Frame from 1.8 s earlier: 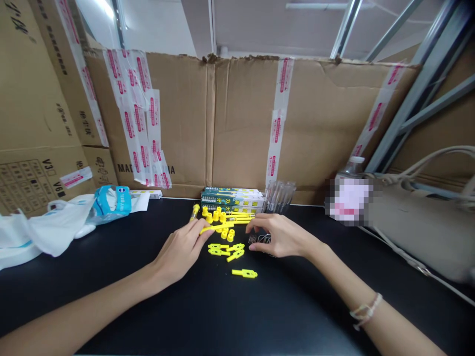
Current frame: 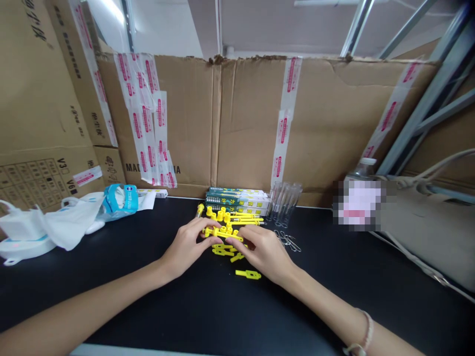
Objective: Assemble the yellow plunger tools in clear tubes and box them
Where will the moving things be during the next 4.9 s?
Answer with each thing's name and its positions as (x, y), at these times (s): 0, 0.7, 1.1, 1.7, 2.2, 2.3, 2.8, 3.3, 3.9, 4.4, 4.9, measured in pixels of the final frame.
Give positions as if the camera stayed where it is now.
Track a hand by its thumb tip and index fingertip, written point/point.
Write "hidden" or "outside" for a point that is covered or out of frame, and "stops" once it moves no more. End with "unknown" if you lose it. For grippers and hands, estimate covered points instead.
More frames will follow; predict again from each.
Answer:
yellow plunger rod with spring: (223, 234) (221, 229) (218, 231) (219, 233) (220, 232) (220, 231) (219, 234) (221, 234) (220, 232) (221, 223) (221, 234)
metal wire hook: hidden hidden hidden (291, 244) (287, 234) (285, 229) (228, 231) (232, 233) (241, 228) (277, 223) hidden
left hand: (221, 235)/(220, 230) (214, 228)/(221, 229) (217, 230)/(218, 232) (218, 232)/(217, 236) (214, 230)/(219, 232) (213, 230)/(221, 230) (219, 236)/(223, 234) (220, 237)/(223, 232) (217, 236)/(223, 231) (213, 234)/(227, 217) (217, 242)/(228, 220)
right hand: (230, 239)/(243, 250) (240, 239)/(242, 231) (264, 221)/(259, 226) (287, 242)/(288, 238) (285, 236)/(290, 237) (285, 232)/(292, 232) (231, 234)/(232, 239) (234, 232)/(235, 239) (245, 224)/(245, 230) (279, 218)/(278, 218) (250, 221)/(249, 219)

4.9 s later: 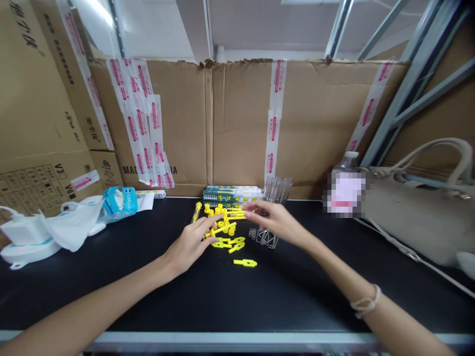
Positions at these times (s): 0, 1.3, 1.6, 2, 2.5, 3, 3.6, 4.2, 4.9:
yellow plunger rod with spring: (219, 228) (220, 227) (218, 228) (220, 230) (222, 230) (219, 229) (212, 221) (219, 228) (243, 212)
left hand: (216, 235)/(224, 215) (200, 230)/(211, 234) (198, 229)/(207, 235) (199, 231)/(209, 238) (202, 232)/(213, 239) (202, 225)/(215, 229) (205, 220)/(212, 216) (217, 234)/(224, 225) (204, 223)/(209, 215)
right hand: (245, 214)/(244, 213) (229, 228)/(222, 225) (225, 232)/(225, 229) (223, 231)/(231, 232) (227, 230)/(235, 231) (226, 233)/(237, 235) (228, 233)/(223, 227) (233, 221)/(228, 225) (254, 207)/(254, 199)

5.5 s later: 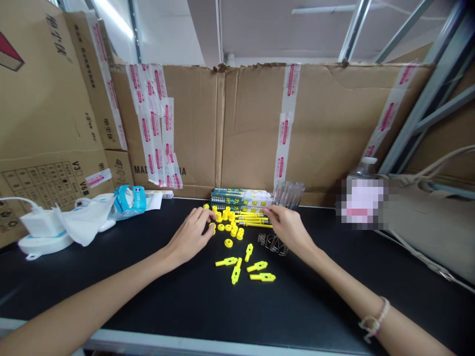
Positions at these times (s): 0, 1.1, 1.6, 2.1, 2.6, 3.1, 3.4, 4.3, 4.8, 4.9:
yellow plunger rod with spring: (252, 220) (249, 224) (260, 226) stops
assembled yellow plunger tool in clear tube: (206, 208) (203, 221) (202, 222) (202, 217) (196, 204) (202, 228) (220, 221) (241, 215) (245, 210) (249, 207)
long teal and white product box: (241, 193) (241, 193) (239, 192) (239, 192) (228, 218) (208, 244) (207, 232) (211, 258) (206, 232) (208, 225)
left hand: (211, 224)/(216, 222) (205, 225)/(199, 217) (199, 214)/(199, 218) (203, 224)/(199, 220) (197, 203)/(197, 201) (210, 217)/(220, 220) (214, 208)/(216, 209) (217, 233)/(227, 236) (205, 210)/(218, 206) (203, 208)/(216, 201)
right hand: (260, 214)/(260, 206) (250, 223)/(249, 215) (237, 206)/(235, 196) (232, 195)/(231, 185) (238, 217)/(222, 209) (215, 250)/(198, 241) (235, 233)/(213, 210) (236, 209)/(232, 214) (248, 198)/(247, 198) (253, 193)/(252, 193)

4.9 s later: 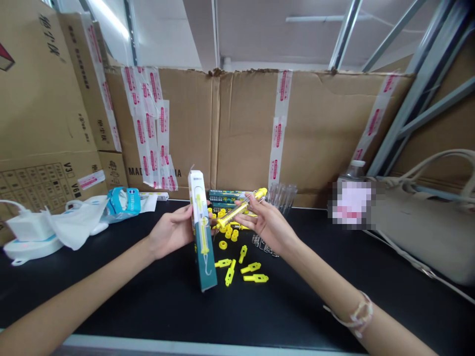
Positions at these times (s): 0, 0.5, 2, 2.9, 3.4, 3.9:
assembled yellow plunger tool in clear tube: (240, 210) (266, 191) (266, 188) (259, 193) (262, 194) (250, 203)
long teal and white product box: (201, 227) (185, 233) (201, 222) (193, 222) (193, 223) (196, 226)
left hand: (198, 211)/(211, 203) (203, 206)/(210, 220) (208, 222)/(212, 220) (203, 222)/(206, 213) (204, 222)/(206, 214) (206, 225)/(209, 216)
right hand: (247, 196)/(245, 196) (268, 183)/(269, 179) (279, 178)/(275, 179) (268, 186)/(268, 186) (269, 188)/(271, 190) (240, 206)/(241, 201)

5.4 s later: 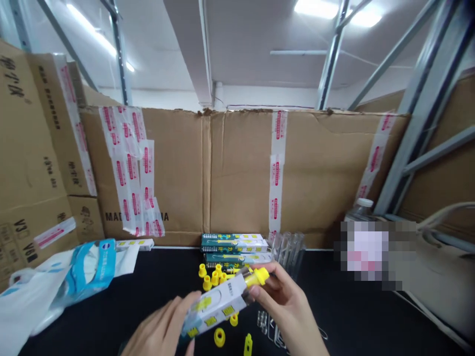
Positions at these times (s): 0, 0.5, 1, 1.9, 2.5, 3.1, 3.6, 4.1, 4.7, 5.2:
assembled yellow plunger tool in clear tube: (252, 279) (255, 267) (275, 266) (263, 269) (255, 273) (262, 288) (260, 290) (259, 294) hidden hidden
long teal and white product box: (204, 312) hidden hidden (214, 286) (211, 284) (216, 286) (213, 292) (211, 300) (220, 299) (218, 301)
right hand: (249, 284)/(253, 275) (254, 270)/(253, 264) (268, 269)/(270, 261) (269, 272)/(262, 248) (259, 285)/(255, 251) (265, 290)/(253, 265) (270, 303)/(252, 274) (263, 305)/(254, 280) (261, 306)/(267, 295) (266, 306)/(259, 286)

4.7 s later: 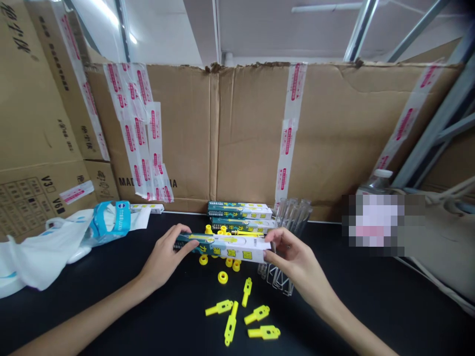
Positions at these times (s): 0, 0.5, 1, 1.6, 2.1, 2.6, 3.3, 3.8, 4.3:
long teal and white product box: (223, 246) (220, 247) (219, 251) (219, 249) (217, 250) (223, 248) (173, 228) (164, 237) (166, 230)
left hand: (195, 238)/(192, 236) (196, 238)/(192, 247) (196, 239)/(189, 251) (196, 239)/(190, 251) (196, 244)/(187, 253) (201, 258)/(197, 250) (161, 235)/(156, 243) (161, 250)/(144, 254) (162, 244)/(164, 229)
right hand: (261, 249)/(267, 244) (265, 249)/(260, 235) (264, 255)/(267, 257) (265, 251)/(261, 247) (264, 249)/(258, 232) (268, 250)/(263, 238) (262, 276)/(240, 265) unknown

